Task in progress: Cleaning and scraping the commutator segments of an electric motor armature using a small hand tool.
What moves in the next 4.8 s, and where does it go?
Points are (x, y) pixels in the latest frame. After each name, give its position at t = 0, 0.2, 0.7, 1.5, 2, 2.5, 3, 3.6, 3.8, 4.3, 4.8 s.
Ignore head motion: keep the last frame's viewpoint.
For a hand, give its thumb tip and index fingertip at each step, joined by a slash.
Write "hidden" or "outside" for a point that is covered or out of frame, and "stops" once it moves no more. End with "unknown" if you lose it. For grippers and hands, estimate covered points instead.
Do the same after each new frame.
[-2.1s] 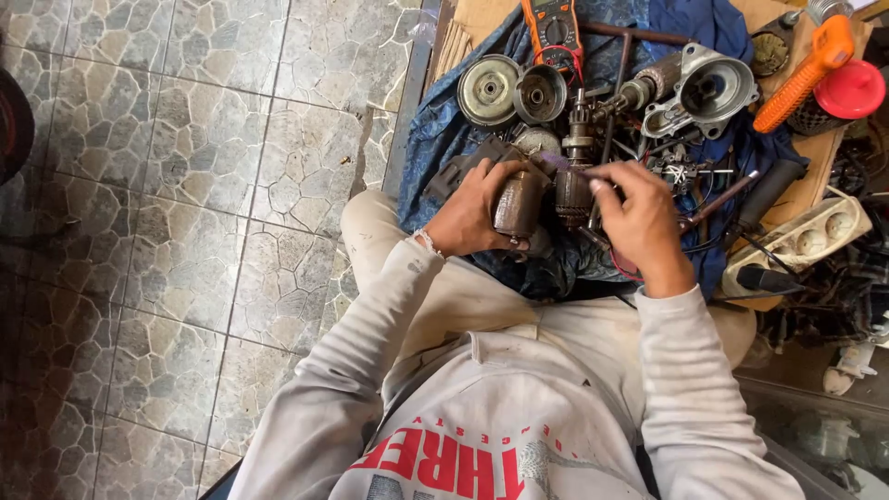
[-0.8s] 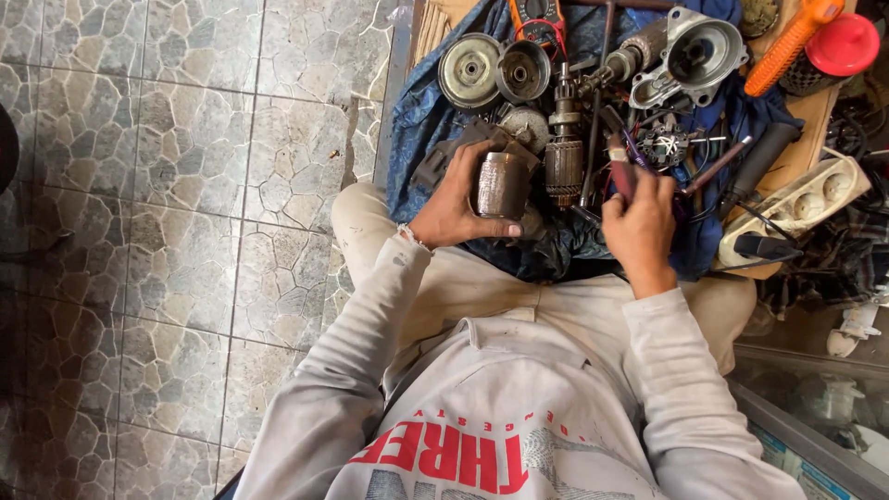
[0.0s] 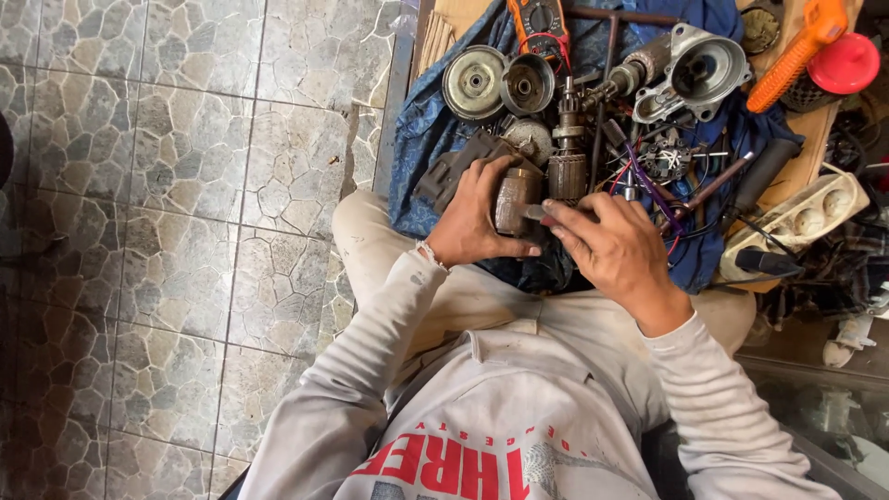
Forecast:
red-handled scraper blade: (550, 218) (549, 205) (548, 205) (546, 206) (547, 207) (546, 202) (542, 200) (544, 203) (545, 198) (541, 210) (539, 218)
right hand: (556, 230)/(550, 206) (556, 217)/(549, 194) (554, 217)/(548, 194) (552, 216)/(546, 194) (553, 218)/(548, 196) (552, 212)/(545, 191) (547, 211)/(543, 189) (549, 213)/(545, 191) (550, 209)/(545, 186) (547, 222)/(542, 199) (544, 229)/(536, 208)

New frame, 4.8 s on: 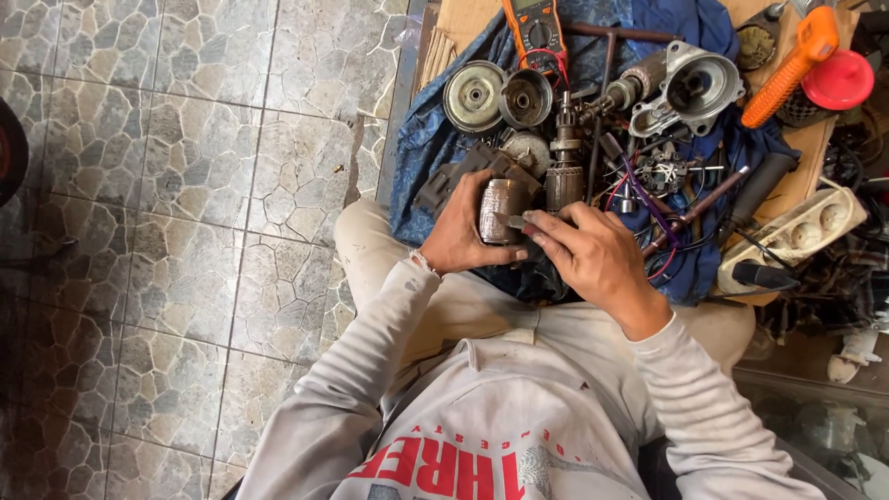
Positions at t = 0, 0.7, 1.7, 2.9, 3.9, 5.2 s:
red-handled scraper blade: (532, 228) (521, 219) (518, 204) (524, 214) (521, 218) (522, 210)
right hand: (536, 238)/(529, 218) (531, 231)/(515, 215) (521, 209)/(520, 198) (523, 221)/(524, 207) (524, 224)/(519, 212) (521, 216)/(518, 204)

